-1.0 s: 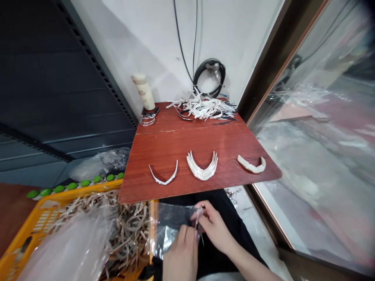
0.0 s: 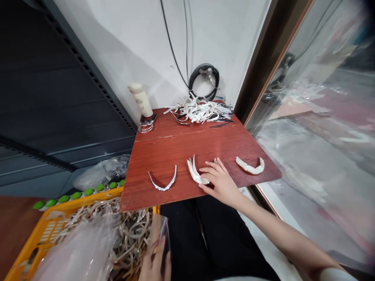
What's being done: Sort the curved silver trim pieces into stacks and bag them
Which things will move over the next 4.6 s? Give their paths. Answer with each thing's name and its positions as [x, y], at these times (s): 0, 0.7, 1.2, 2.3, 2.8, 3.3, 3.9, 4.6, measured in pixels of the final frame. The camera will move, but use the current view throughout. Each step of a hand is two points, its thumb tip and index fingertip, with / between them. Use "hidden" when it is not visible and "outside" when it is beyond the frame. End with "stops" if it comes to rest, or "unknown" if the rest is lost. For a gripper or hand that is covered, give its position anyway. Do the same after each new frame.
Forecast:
stack of curved silver trim pieces: [200, 179] outside [170, 244] [176, 258] [180, 254] stops
right hand: [201, 184]/[200, 179] outside [174, 273]/[171, 263] [179, 243]/[185, 249] [182, 237]/[186, 243] stops

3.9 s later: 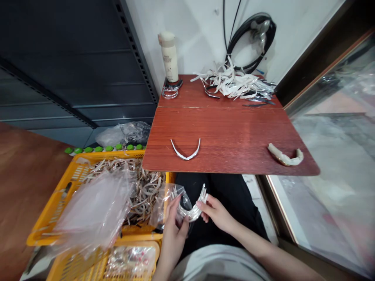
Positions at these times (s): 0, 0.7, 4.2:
clear plastic bag: [169, 205] [172, 205] [134, 257]
stack of curved silver trim pieces: [191, 214] [191, 215] [137, 258]
left hand: [185, 214]/[181, 196] [182, 217]/[181, 197] [146, 251]/[142, 257]
right hand: [197, 202]/[198, 207] [197, 202]/[199, 207] [153, 237]/[157, 232]

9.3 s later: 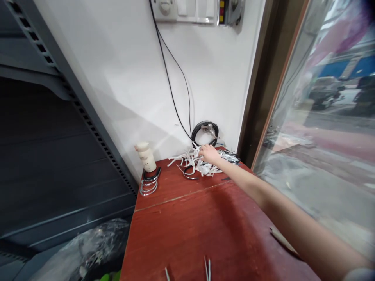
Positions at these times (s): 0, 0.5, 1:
curved silver trim piece: [198, 148] [199, 144] [219, 228]
right hand: [201, 158]/[199, 158] [198, 142]/[199, 145] [233, 213]/[229, 206]

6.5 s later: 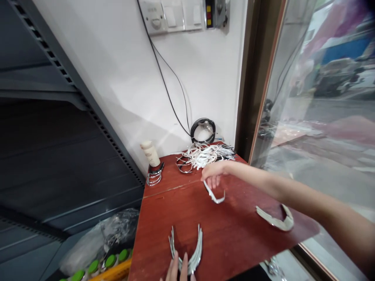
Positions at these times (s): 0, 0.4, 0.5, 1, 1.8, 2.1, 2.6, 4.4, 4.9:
curved silver trim piece: [213, 197] [198, 221] [199, 221] [185, 235] [187, 253] [188, 256] [189, 253] [166, 262] [166, 262]
right hand: [200, 179]/[204, 179] [204, 231]/[203, 222] [200, 227]/[200, 223] [190, 233]/[190, 237] [190, 262]/[189, 263] [188, 265]/[187, 261] [190, 267]/[187, 256] [196, 157]/[191, 156] [189, 153]/[190, 155]

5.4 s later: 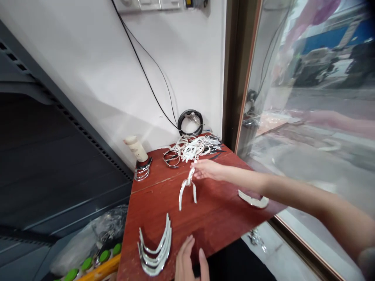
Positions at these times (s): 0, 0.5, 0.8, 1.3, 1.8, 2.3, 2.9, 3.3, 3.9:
curved silver trim piece: [191, 175] [200, 207] [199, 209] [216, 230] [209, 236] stops
curved silver trim piece: [185, 184] [197, 196] [197, 196] [194, 187] [190, 194] [200, 217] [202, 229] stops
curved silver trim piece: hidden hidden hidden hidden hidden hidden hidden [191, 154] [186, 162]
left hand: [196, 251]/[192, 240] [206, 248]/[204, 234] [209, 220]/[206, 207] [213, 232]/[216, 229] [211, 237]/[213, 232] [209, 238]/[203, 230] [208, 236]/[209, 222] [206, 235]/[209, 225] [206, 238]/[209, 225]
right hand: [191, 165]/[192, 168] [208, 191]/[204, 179] [198, 200]/[198, 196] [196, 175]/[191, 179] [193, 194]/[194, 195] [206, 214]/[205, 213] [202, 154]/[199, 154] [194, 155]/[191, 156] [189, 158]/[186, 162]

